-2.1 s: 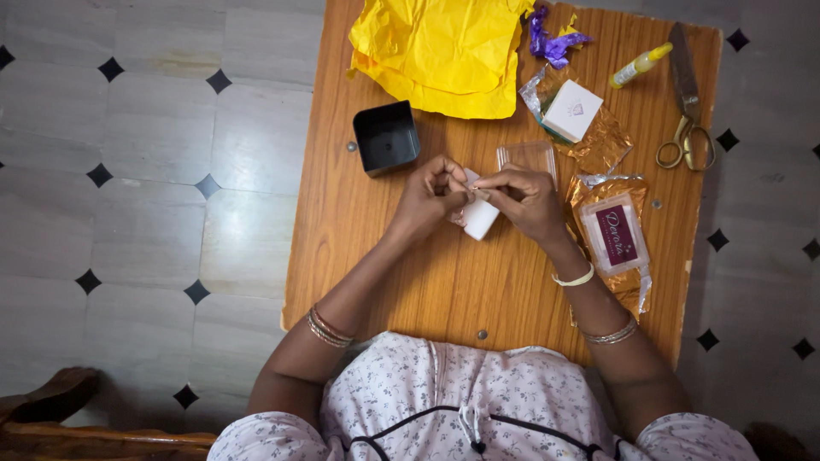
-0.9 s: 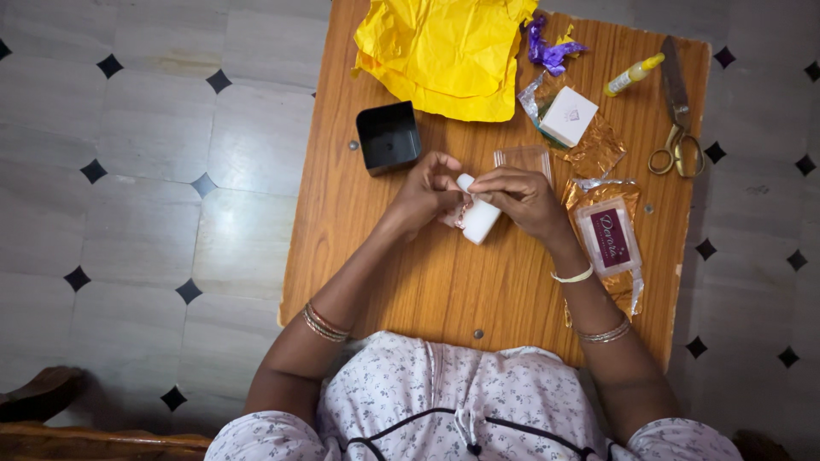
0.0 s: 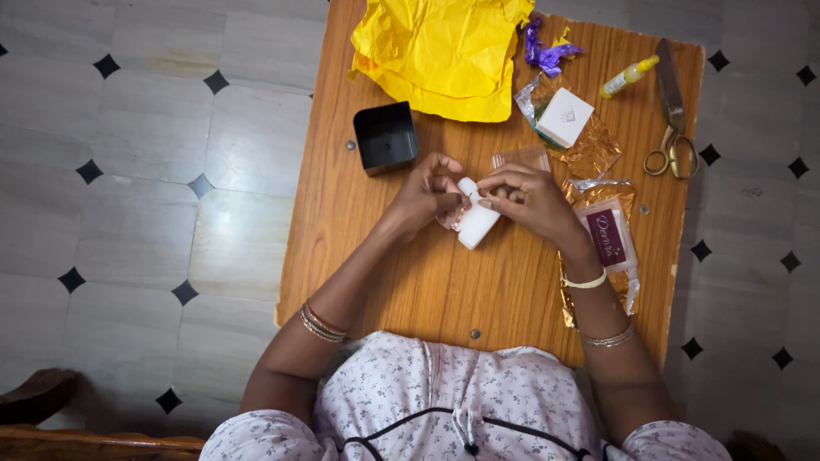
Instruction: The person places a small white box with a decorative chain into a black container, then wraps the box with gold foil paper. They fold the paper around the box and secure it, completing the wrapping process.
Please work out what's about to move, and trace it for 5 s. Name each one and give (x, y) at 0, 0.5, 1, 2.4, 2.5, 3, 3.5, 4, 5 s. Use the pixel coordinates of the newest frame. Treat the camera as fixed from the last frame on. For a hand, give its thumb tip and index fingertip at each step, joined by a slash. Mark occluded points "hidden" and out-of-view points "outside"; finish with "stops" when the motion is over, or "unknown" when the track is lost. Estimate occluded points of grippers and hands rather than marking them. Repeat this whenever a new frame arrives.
left hand: (464, 200)/(456, 170) (468, 202)/(462, 171) (473, 205)/(471, 177) (476, 209)/(475, 182) (476, 208)/(475, 182) (472, 205)/(468, 176) (469, 206)/(465, 176) stops
right hand: (484, 203)/(479, 187) (498, 195)/(491, 176) (498, 196)/(498, 181) (498, 180)/(490, 171) (494, 186)/(488, 175) (488, 194)/(489, 188) (484, 198)/(484, 191) (483, 200)/(486, 196) (485, 204)/(479, 192)

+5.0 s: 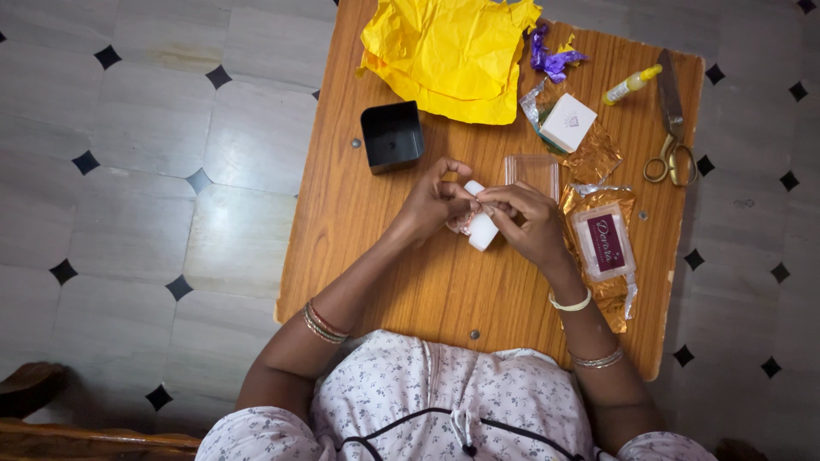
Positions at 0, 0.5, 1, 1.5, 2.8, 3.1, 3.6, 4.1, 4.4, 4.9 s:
white foam cushion with rose-gold watch: (479, 219) (480, 217) (481, 213) (484, 212) (489, 204) (490, 202) stops
left hand: (474, 203)/(467, 174) (471, 203)/(469, 171) (471, 200)/(468, 167) (472, 198)/(470, 162) (477, 190)/(473, 147) (478, 189)/(475, 145) (485, 183)/(477, 142) stops
right hand: (488, 207)/(483, 195) (488, 203)/(483, 188) (488, 205)/(483, 189) (489, 200)/(483, 191) (497, 192)/(488, 184) (495, 192)/(488, 182) (499, 189)/(490, 179) stops

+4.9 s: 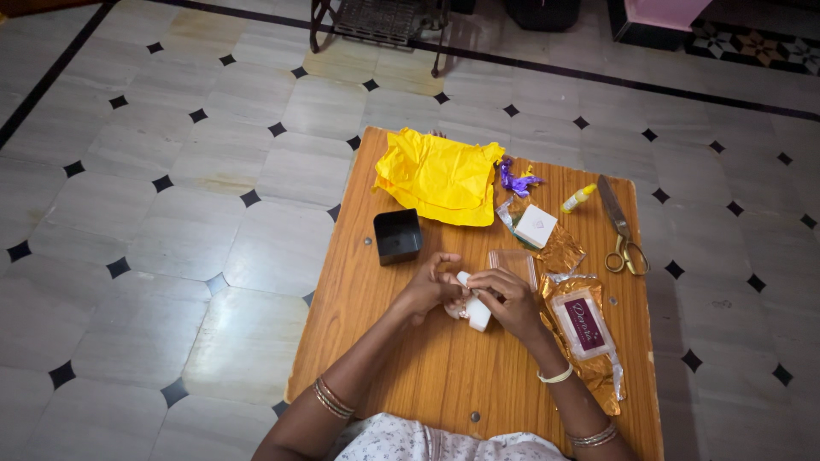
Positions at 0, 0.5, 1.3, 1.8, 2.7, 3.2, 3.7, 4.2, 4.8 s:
white foam cushion with rose-gold watch: (474, 305) (473, 306) (475, 307) (477, 299) (480, 291) (488, 284) (482, 281) (472, 274) (478, 279)
left hand: (464, 292)/(456, 259) (463, 293)/(457, 260) (464, 290)/(462, 264) (457, 277)/(462, 263) (467, 283)/(473, 285) (468, 275)/(480, 279) (465, 278)/(475, 274) (458, 279)/(458, 268) (446, 267)/(461, 266)
right hand: (476, 293)/(471, 284) (473, 293)/(470, 286) (473, 293)/(471, 284) (484, 331)/(473, 277) (486, 296)/(488, 258) (490, 285)/(497, 252) (507, 281)/(501, 255) (469, 312)/(498, 248) (475, 304)/(504, 250)

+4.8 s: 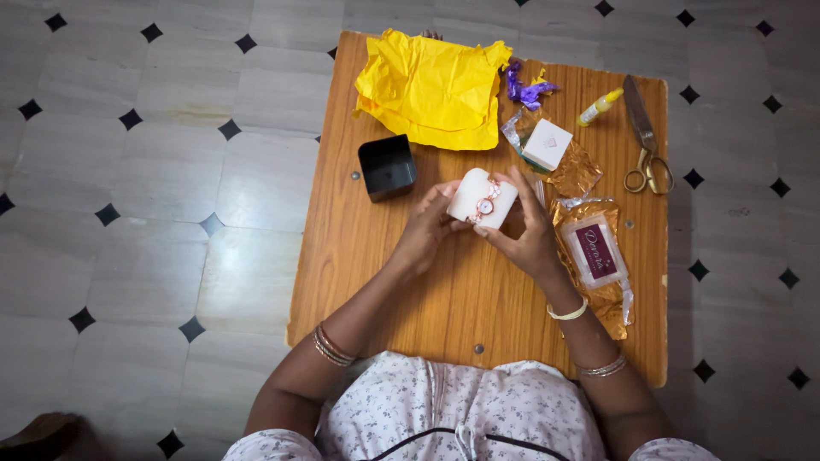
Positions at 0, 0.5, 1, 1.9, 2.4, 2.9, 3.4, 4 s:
white foam cushion with rose-gold watch: (483, 201) (478, 205) (488, 200) (499, 194) (470, 182) (448, 199) stops
black square container: (387, 166) (387, 166) (387, 166) (381, 176) (431, 207) (431, 208) (434, 209) (440, 208)
left hand: (447, 189)/(464, 186) (460, 202)/(461, 190) (445, 189)/(465, 187) (401, 218)/(352, 121) (446, 235)/(422, 151) (448, 242)/(424, 154) (450, 243)/(429, 157) (451, 242)/(437, 164)
right hand: (479, 229)/(514, 167) (474, 238)/(500, 174) (487, 225)/(521, 165) (499, 219)/(533, 161) (470, 211)/(497, 143) (453, 226)/(468, 162) (452, 233)/(463, 174) (450, 231)/(463, 176)

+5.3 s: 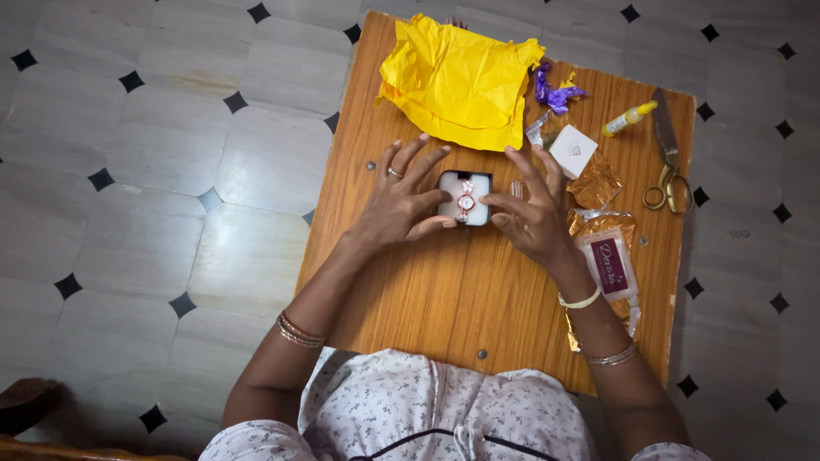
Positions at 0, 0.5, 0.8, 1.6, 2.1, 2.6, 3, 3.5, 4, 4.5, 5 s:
white foam cushion with rose-gold watch: (465, 200) (462, 201) (446, 193) stops
black square container: (464, 200) (464, 200) (464, 200) (461, 197) (448, 197) (451, 197) (459, 190) (457, 189) (457, 181) stops
clear plastic lid: (528, 200) (528, 200) (528, 200) (531, 201) (436, 205) (434, 208) (457, 189) (428, 196) (429, 183) stops
left hand: (455, 226)/(444, 202) (456, 228)/(441, 203) (447, 218)/(447, 192) (454, 237)/(449, 146) (449, 237)/(444, 140) (454, 235)/(444, 139) (464, 225)/(444, 143) (464, 218)/(435, 141) (461, 206)/(432, 142) (458, 203)/(437, 147) (457, 202)/(438, 148)
right hand: (491, 219)/(485, 204) (481, 218)/(482, 204) (513, 202)/(511, 191) (524, 227)/(535, 158) (461, 226)/(456, 159) (455, 231)/(450, 161) (466, 200)/(491, 146) (459, 229)/(479, 149) (443, 198)/(459, 158) (444, 198)/(454, 163) (445, 195)/(443, 167)

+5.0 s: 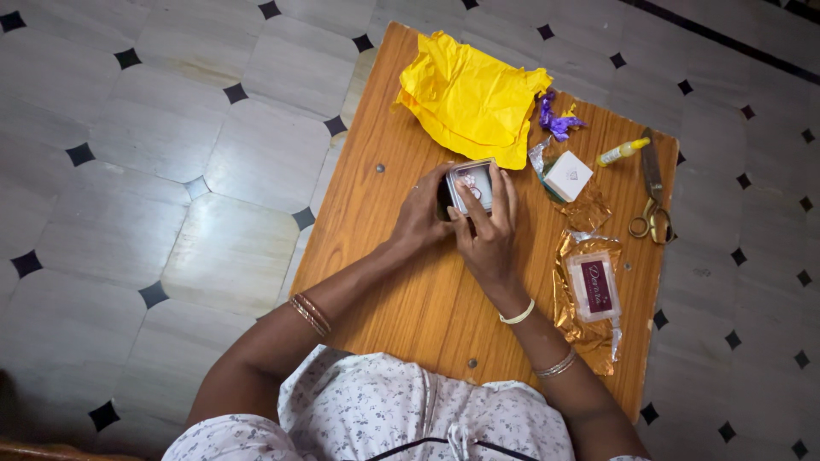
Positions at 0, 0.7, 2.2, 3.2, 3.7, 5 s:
left hand: (460, 218)/(450, 165) (463, 219)/(450, 164) (461, 209)/(453, 158) (463, 212)/(453, 156) (463, 225)/(465, 160) (460, 237)/(469, 165)
right hand: (454, 210)/(457, 182) (457, 208)/(460, 182) (455, 209)/(473, 179) (458, 210)/(470, 176) (460, 227)/(471, 177) (472, 235)/(465, 191)

